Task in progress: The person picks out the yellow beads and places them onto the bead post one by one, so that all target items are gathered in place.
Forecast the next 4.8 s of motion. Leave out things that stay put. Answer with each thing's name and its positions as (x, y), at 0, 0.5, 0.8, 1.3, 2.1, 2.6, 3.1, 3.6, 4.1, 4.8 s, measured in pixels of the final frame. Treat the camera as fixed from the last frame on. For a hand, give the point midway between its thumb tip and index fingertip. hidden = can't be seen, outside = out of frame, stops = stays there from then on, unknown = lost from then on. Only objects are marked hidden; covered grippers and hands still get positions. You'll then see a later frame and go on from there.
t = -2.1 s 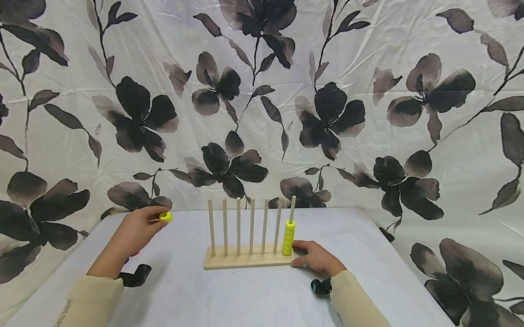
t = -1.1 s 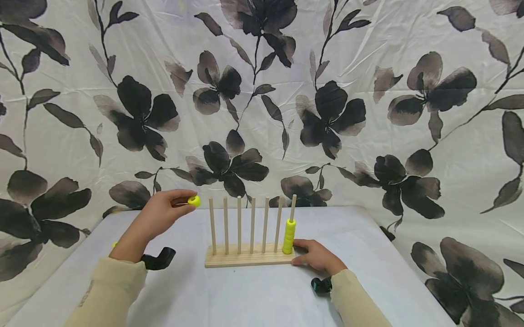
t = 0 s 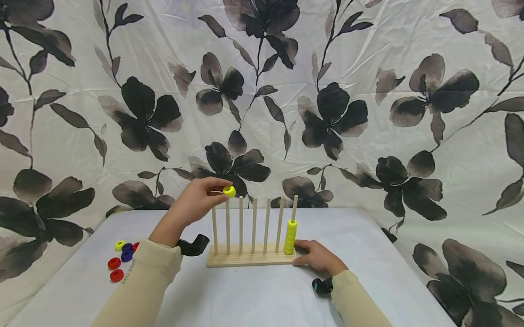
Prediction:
yellow bead: (229, 192) (243, 191) (250, 189) (263, 188) (284, 188) (293, 190) (296, 192) (297, 199) (294, 217) (294, 217)
left hand: (222, 191) (236, 191) (245, 190) (257, 187) (278, 188) (286, 190) (290, 192) (290, 194) (286, 193) (262, 192)

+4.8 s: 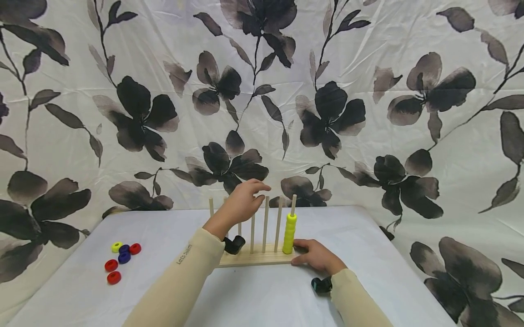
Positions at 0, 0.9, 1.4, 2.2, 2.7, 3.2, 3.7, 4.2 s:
left hand: (261, 192) (230, 193) (211, 194) (175, 206) (155, 215) (137, 227) (119, 234) (113, 240)

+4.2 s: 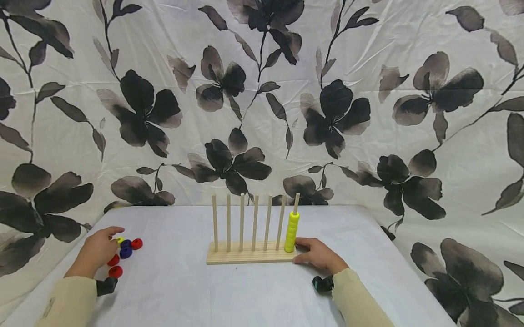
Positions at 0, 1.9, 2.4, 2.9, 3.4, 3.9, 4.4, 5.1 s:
yellow bead: (120, 242) (113, 242) (110, 237) (114, 229) (129, 221) (147, 213) (160, 205) (177, 196)
left hand: (115, 235) (108, 246) (108, 239) (113, 228) (126, 220) (141, 211) (153, 204) (170, 195)

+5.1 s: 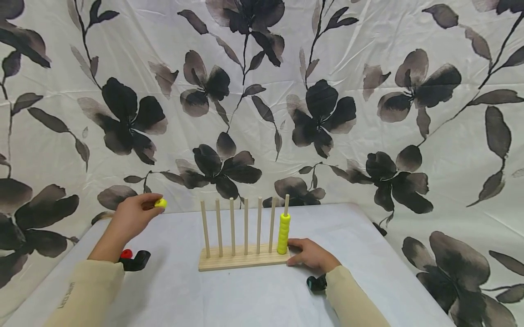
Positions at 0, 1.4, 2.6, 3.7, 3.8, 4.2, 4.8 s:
yellow bead: (161, 203) (203, 182) (247, 181) (278, 189) (280, 188) (285, 191) (288, 193)
left hand: (157, 202) (198, 181) (242, 181) (272, 188) (274, 188) (279, 190) (282, 193)

